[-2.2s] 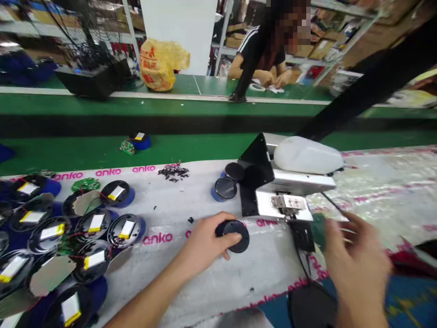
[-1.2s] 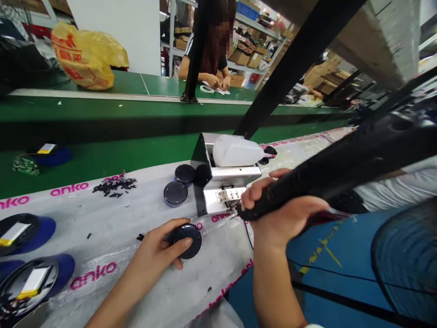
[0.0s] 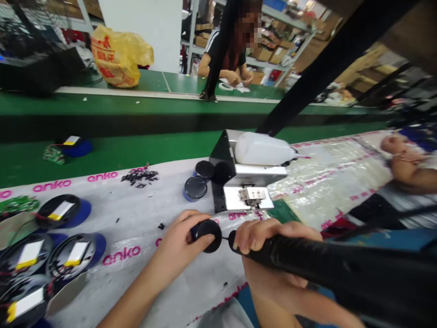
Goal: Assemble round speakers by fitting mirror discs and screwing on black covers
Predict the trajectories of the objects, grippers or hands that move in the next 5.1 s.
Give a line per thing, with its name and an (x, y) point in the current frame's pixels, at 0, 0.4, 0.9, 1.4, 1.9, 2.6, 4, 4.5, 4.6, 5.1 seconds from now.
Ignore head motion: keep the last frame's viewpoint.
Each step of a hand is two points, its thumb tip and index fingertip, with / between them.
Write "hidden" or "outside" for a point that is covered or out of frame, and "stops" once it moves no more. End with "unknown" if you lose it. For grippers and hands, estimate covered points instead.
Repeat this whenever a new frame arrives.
round blue speaker with black cover: (206, 236) (209, 232) (208, 234) (208, 234) (207, 234) (216, 238) (179, 230) (22, 142) (25, 142) (8, 150)
black electric screwdriver: (335, 269) (380, 180) (329, 209) (308, 209) (322, 206) (346, 227) hidden hidden hidden (269, 226)
left hand: (211, 233)/(213, 220) (217, 251)/(217, 216) (218, 254)/(218, 219) (216, 252)/(217, 218) (218, 252)/(222, 220) (218, 259)/(219, 224) (184, 245)/(193, 205) (46, 139)/(34, 136) (23, 138)/(16, 136) (175, 254)/(194, 221)
right hand: (374, 296)/(290, 226) (390, 208)/(311, 176) (337, 264)/(251, 200) (298, 249)/(239, 199) (300, 253)/(248, 194) unknown

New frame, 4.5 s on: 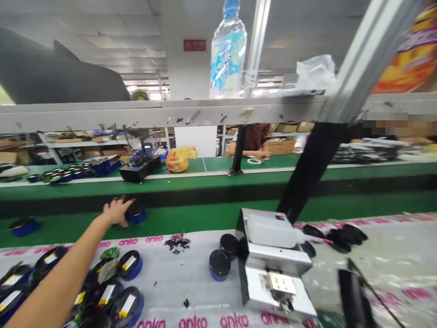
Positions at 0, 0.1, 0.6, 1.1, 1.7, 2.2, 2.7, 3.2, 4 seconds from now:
round blue speaker with black cover: (136, 214) (137, 214) (126, 223) stops
round blue speaker housing with battery: hidden hidden (208, 324) (221, 324) (222, 324) (223, 325) (215, 316) (221, 322) (223, 322)
white plastic glue bottle: (274, 233) (274, 233) (274, 233) (284, 269) outside outside (272, 231) (278, 232) (278, 232)
mirror disc with green circuit side: hidden hidden hidden hidden (206, 327) outside (198, 298) (220, 303) (223, 314)
left hand: (143, 212)/(139, 210) (136, 211)/(134, 210) outside/(217, 303) outside/(226, 300) outside/(226, 302) outside/(225, 301) (207, 321)/(208, 275) (185, 256)/(187, 255) (202, 285)/(202, 280)

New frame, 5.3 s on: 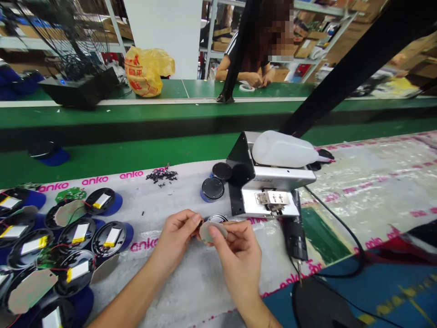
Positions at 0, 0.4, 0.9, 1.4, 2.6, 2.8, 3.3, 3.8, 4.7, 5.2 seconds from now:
mirror disc with green circuit side: (212, 232) (214, 228) (219, 229) (230, 235) (214, 233) (212, 232) (215, 232) (220, 235) (222, 232) (222, 232)
left hand: (204, 214)/(202, 229) (208, 224)/(206, 224) (216, 247)/(217, 209) (222, 245)/(222, 216) (217, 256)/(216, 215) (218, 251)/(217, 219) (217, 242)/(220, 220) (220, 231)/(221, 221) (228, 226)/(220, 221) (229, 226)/(220, 221)
right hand: (212, 227)/(221, 232) (213, 236)/(220, 227) (217, 237)/(214, 217) (223, 245)/(228, 228) (219, 245)/(206, 233) (218, 245)/(206, 232) (222, 240)/(206, 229) (222, 243)/(215, 232) (342, 166)/(339, 163) (324, 178)/(323, 177)

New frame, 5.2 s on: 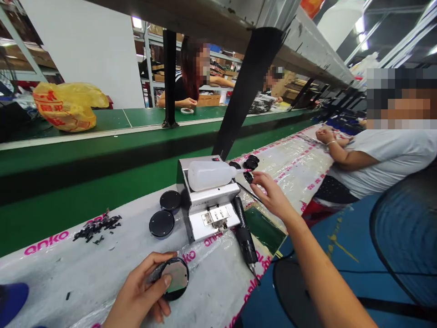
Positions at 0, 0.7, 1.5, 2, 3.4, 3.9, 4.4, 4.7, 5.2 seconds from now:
black electric screwdriver: (244, 234) (244, 234) (244, 234) (244, 234) (244, 234) (244, 234) (243, 231) (245, 222) (273, 200)
round blue speaker housing with battery: (171, 278) (169, 282) (168, 283) (161, 291) (171, 285) stops
round black cover: (249, 177) (213, 275) (191, 279) (167, 287) (175, 283) stops
left hand: (178, 268)/(174, 261) (174, 276)/(169, 266) (174, 278)/(167, 270) (158, 288)/(167, 271) (173, 283)/(173, 267) (174, 280)/(171, 263) (176, 278)/(170, 261) (176, 278)/(173, 261) (176, 278)/(174, 262)
right hand: (250, 184)/(250, 183) (210, 270)/(209, 265) (184, 310)/(184, 264) (172, 316)/(149, 270) unknown

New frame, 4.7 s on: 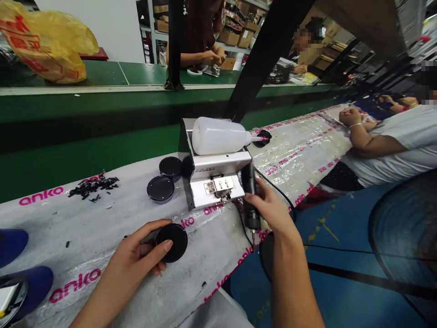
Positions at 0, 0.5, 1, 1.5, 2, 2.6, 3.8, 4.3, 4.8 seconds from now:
black electric screwdriver: (250, 196) (309, 163) (250, 245) (219, 251) (246, 247) (287, 241) hidden (301, 149) hidden
round blue speaker housing with battery: (169, 242) (168, 243) (162, 244) (159, 245) (167, 242) (170, 244) hidden (171, 241) (160, 250)
round black cover: (171, 242) (170, 243) (164, 244) (160, 247) (169, 242) (173, 242) hidden (175, 239) (165, 249)
left hand: (175, 238)/(172, 224) (174, 239)/(173, 224) (173, 240)/(177, 224) (173, 240)/(178, 226) (172, 239)/(173, 219) (182, 260)/(178, 220) unknown

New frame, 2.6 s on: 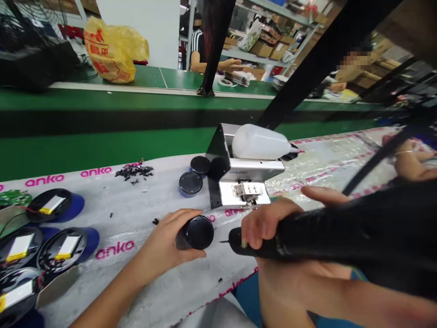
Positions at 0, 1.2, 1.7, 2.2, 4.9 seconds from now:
black electric screwdriver: (335, 235) hidden (352, 161) (287, 197) (276, 200)
round blue speaker housing with battery: (195, 233) hidden (204, 228) (177, 238) outside
round black cover: (199, 231) hidden (204, 228) (194, 235) outside

